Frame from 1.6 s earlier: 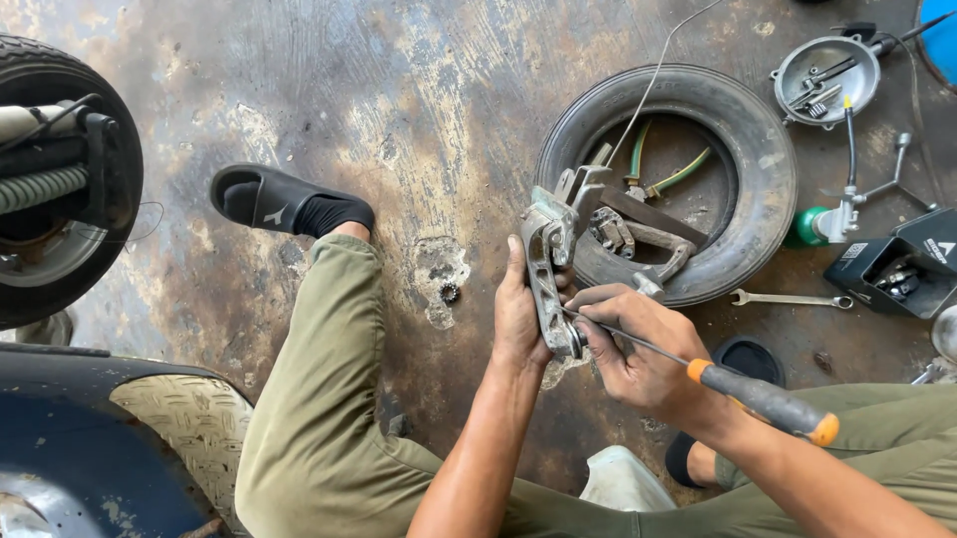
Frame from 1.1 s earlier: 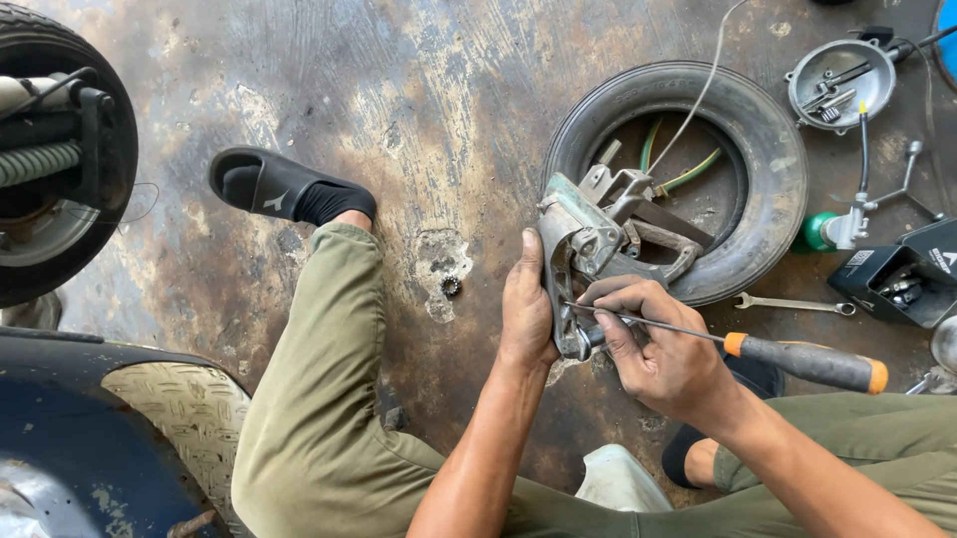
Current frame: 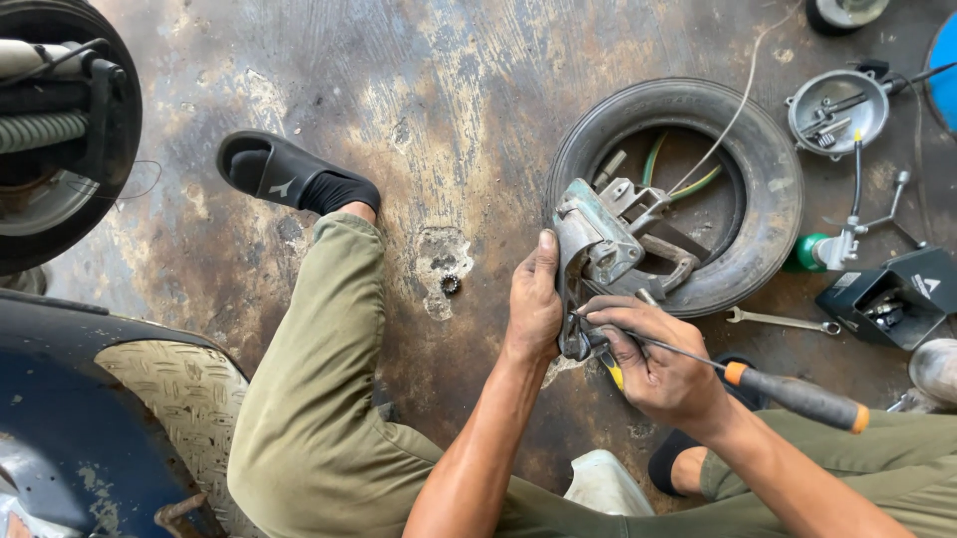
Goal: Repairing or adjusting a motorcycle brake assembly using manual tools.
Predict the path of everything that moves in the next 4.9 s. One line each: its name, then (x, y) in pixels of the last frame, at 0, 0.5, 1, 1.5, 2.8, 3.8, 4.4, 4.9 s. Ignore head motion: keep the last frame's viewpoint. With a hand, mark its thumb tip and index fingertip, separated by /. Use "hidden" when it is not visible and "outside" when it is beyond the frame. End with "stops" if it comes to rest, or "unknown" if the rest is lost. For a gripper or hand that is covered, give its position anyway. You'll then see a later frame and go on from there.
orange and gray screwdriver: (730, 371) (719, 389) (728, 388) (724, 399) (695, 397) (699, 375) (681, 382) (683, 365)

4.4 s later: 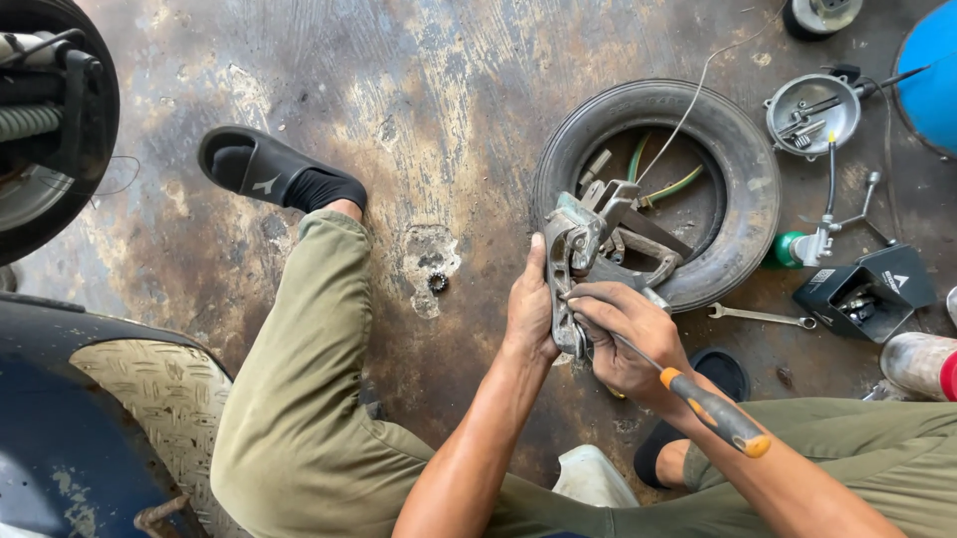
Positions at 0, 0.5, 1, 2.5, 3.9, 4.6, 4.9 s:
metal brake pedal assembly with cable: (573, 250) (573, 250) (565, 245) (562, 249) (559, 238) (578, 193) (592, 191)
orange and gray screwdriver: (667, 375) (669, 358) (687, 329) (664, 326) (676, 326) (762, 287) (823, 287)
left hand: (535, 233)/(568, 258) (533, 238)/(564, 261) (525, 226)/(558, 253) (527, 235)/(561, 245) (516, 227)/(554, 244) (584, 223)/(561, 210) (604, 228)/(568, 206)
right hand: (580, 310)/(571, 307) (581, 304)/(568, 304) (581, 295)/(572, 299) (580, 294)/(576, 298) (583, 287)/(574, 290) (638, 268)/(628, 272) (685, 256)/(671, 258)

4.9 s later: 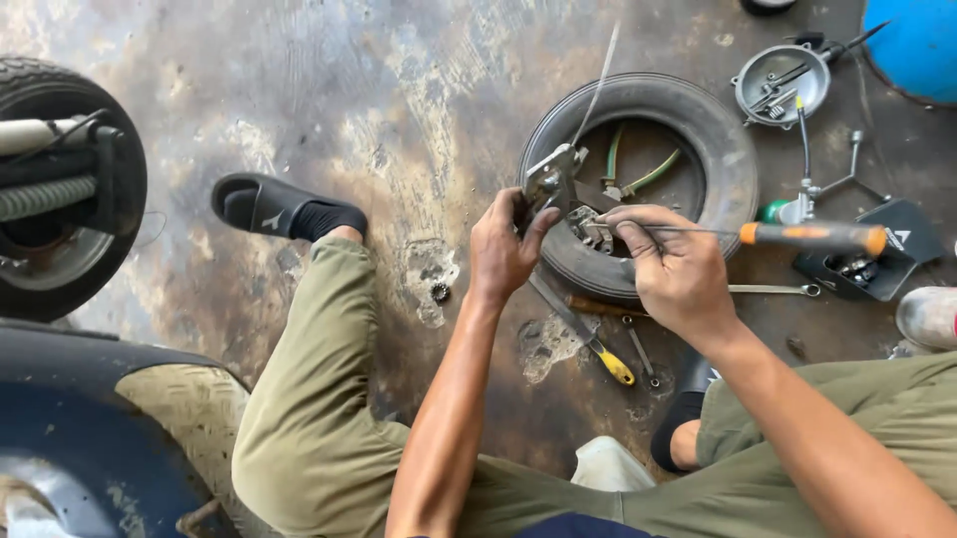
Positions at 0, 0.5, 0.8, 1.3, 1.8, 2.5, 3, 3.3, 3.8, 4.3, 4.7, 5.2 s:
metal brake pedal assembly with cable: (547, 184) (525, 216) (528, 220) (519, 216) (505, 221) (509, 220) (517, 223) (522, 228) stops
orange and gray screwdriver: (742, 232) (681, 260) (657, 275) (650, 296) (656, 312) (663, 279) (652, 308) (630, 325) (623, 329) (650, 304) (640, 293) (631, 303)
left hand: (562, 215)/(529, 200) (474, 206)/(504, 232) (487, 211)/(516, 233) (478, 210)/(512, 224) (463, 226)/(498, 236) (469, 223)/(502, 227) (475, 226)/(515, 243) (481, 235)/(525, 243) (483, 235)/(527, 242) (492, 239)/(529, 246) stops
right hand: (620, 224)/(608, 227) (577, 257)/(566, 260) (552, 267)/(545, 263) (543, 275)/(546, 274) (552, 269)/(554, 273) (547, 273)/(550, 273) (545, 279)/(547, 277) (542, 275)/(540, 277) (539, 274)/(537, 278) (546, 265)/(544, 267) (544, 271)/(542, 273) (540, 270)/(538, 272)

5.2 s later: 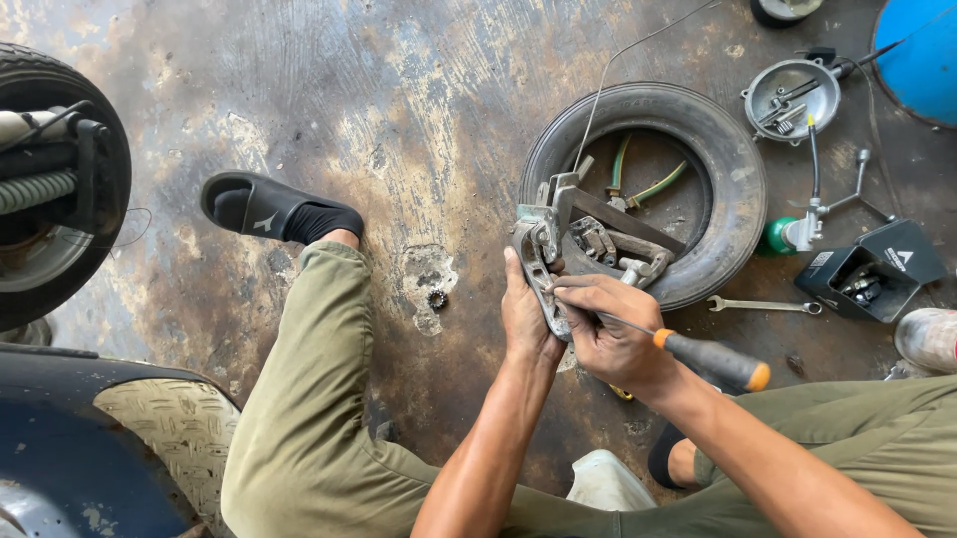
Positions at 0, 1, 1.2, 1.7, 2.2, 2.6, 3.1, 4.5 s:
metal brake pedal assembly with cable: (541, 244) (541, 243) (544, 243) (554, 245) (551, 238) (561, 236) (546, 193) (558, 240)
orange and gray screwdriver: (659, 338) (670, 317) (670, 329) (665, 325) (658, 303) (632, 245) (725, 215) (644, 269)
left hand: (504, 251)/(542, 260) (498, 233)/(542, 250) (500, 237)/(542, 253) (509, 236)/(547, 253) (506, 230)/(544, 246) (529, 230)/(553, 250) (547, 220)/(526, 204) (515, 231)/(541, 248)
right hand: (560, 296)/(557, 298) (564, 295)/(562, 298) (561, 296)/(557, 298) (566, 286)/(563, 288) (560, 287)/(560, 291) (568, 289)/(572, 289) (619, 264)/(616, 259) (561, 281)/(561, 286)

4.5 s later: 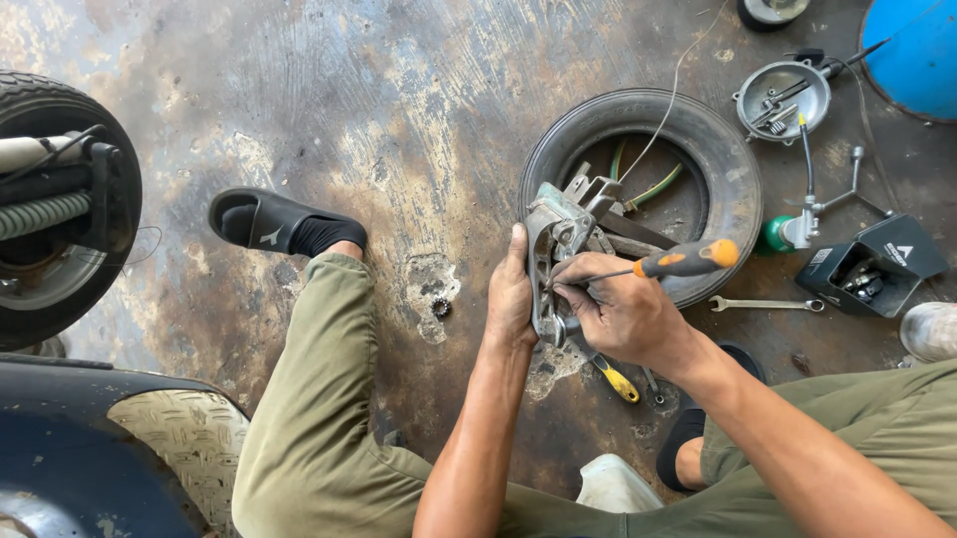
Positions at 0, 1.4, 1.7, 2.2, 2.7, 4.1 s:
orange and gray screwdriver: (640, 269) (656, 287) (651, 275) (645, 300) (645, 287) (640, 288)
right hand: (559, 284)/(560, 288) (561, 290)/(563, 297) (562, 290)/(567, 296) (552, 299)/(558, 307) stops

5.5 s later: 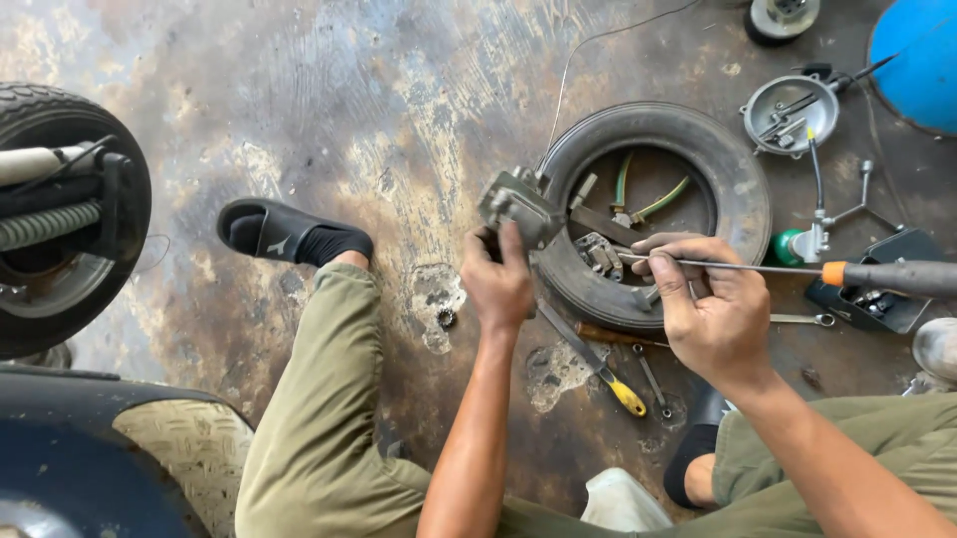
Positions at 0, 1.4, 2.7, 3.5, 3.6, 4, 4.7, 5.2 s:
metal brake pedal assembly with cable: (519, 209) (543, 254) (547, 267) (545, 257) (544, 255) (533, 252) (538, 253) (540, 248)
orange and gray screwdriver: (819, 272) (682, 303) (634, 331) (651, 312) (657, 312) (657, 342) (655, 312) (661, 286)
left hand: (515, 224)/(512, 233) (492, 244)/(538, 266) (506, 252)/(545, 276) (500, 243)/(545, 274) (495, 246)/(543, 277) (489, 244)/(537, 280) (492, 243)/(538, 276) (496, 243)/(543, 272)
right hand: (658, 251)/(658, 259) (565, 311)/(563, 316) (552, 313)/(558, 325) (556, 311)/(561, 323) (557, 308)/(563, 322) (551, 321)/(558, 329) (554, 311)/(561, 321) (559, 306)/(562, 320)

